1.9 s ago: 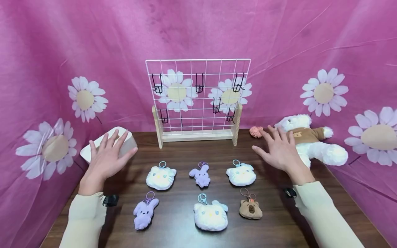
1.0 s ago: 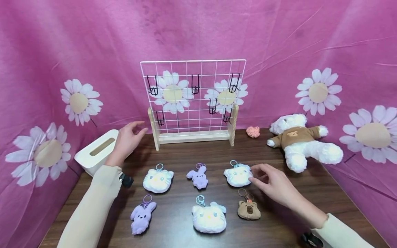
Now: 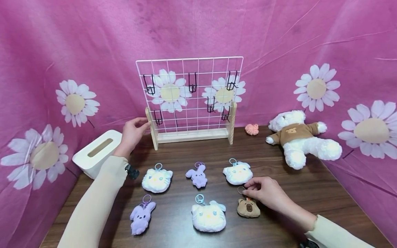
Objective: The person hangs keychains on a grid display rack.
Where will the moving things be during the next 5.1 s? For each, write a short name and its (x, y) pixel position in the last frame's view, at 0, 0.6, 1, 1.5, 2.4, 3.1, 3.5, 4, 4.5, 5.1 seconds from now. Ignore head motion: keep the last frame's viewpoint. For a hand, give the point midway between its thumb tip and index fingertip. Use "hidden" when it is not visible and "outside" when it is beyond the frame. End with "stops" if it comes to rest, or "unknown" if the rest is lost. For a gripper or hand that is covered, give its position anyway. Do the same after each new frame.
brown capybara plush keychain: (249, 208) (248, 208) (248, 208) (248, 208) (247, 203) (241, 190) (241, 183) (240, 169) (236, 157) (234, 146)
right hand: (249, 193) (247, 194) (249, 196) (249, 192) (252, 187) (252, 179) (252, 171) (251, 155) (247, 143) (244, 132)

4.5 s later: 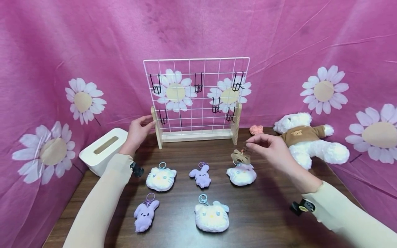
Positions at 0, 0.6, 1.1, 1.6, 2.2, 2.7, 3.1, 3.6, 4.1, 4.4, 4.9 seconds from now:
brown capybara plush keychain: (241, 158) (238, 147) (234, 141) (231, 136) (231, 133) (230, 132) stops
right hand: (252, 145) (249, 133) (245, 126) (241, 121) (239, 120) (238, 119) (238, 118) (239, 118) (239, 120) (241, 122) (243, 128)

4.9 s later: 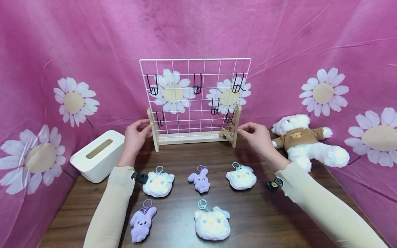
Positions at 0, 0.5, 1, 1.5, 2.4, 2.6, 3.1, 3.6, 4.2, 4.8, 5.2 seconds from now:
white cat plush keychain: (212, 224) (212, 224) (212, 224) (212, 224) (212, 224) (212, 224) (212, 223) (211, 221) (212, 220) (209, 216) (208, 204)
right hand: (243, 130) (235, 155) (224, 178) (212, 196) (206, 205) (205, 206) (206, 205) (208, 205) (208, 198) (209, 193) (210, 187)

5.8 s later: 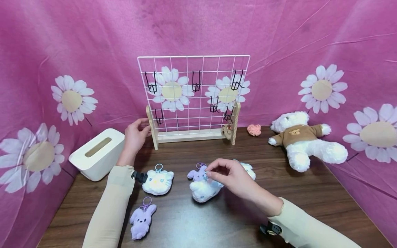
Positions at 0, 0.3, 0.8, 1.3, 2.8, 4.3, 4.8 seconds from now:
white cat plush keychain: (205, 189) (206, 181) (210, 167) (215, 147) (218, 131) (214, 125) (214, 125)
right hand: (210, 175) (212, 167) (216, 151) (222, 131) (225, 112) (221, 107) (221, 106)

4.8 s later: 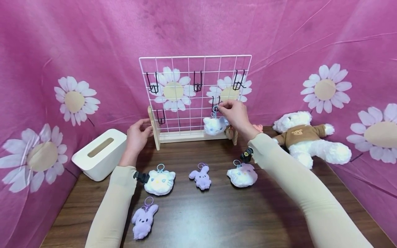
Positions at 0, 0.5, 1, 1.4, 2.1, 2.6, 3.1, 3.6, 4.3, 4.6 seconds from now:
right hand: (223, 107) (226, 106) (225, 109) (207, 125) (176, 160) (159, 186) (152, 197) (149, 201) (151, 206) (150, 206)

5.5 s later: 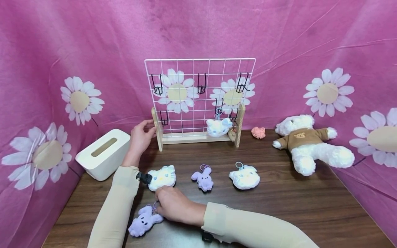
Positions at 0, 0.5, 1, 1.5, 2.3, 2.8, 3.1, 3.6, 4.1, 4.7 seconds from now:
purple bunny plush keychain: (144, 221) (144, 222) (145, 222) (151, 212) (162, 189) (166, 165) (165, 156) (165, 146) (165, 140) (167, 139)
right hand: (160, 209) (161, 212) (153, 208) (152, 199) (160, 177) (165, 152) (165, 145) (165, 132) (167, 127) (168, 125)

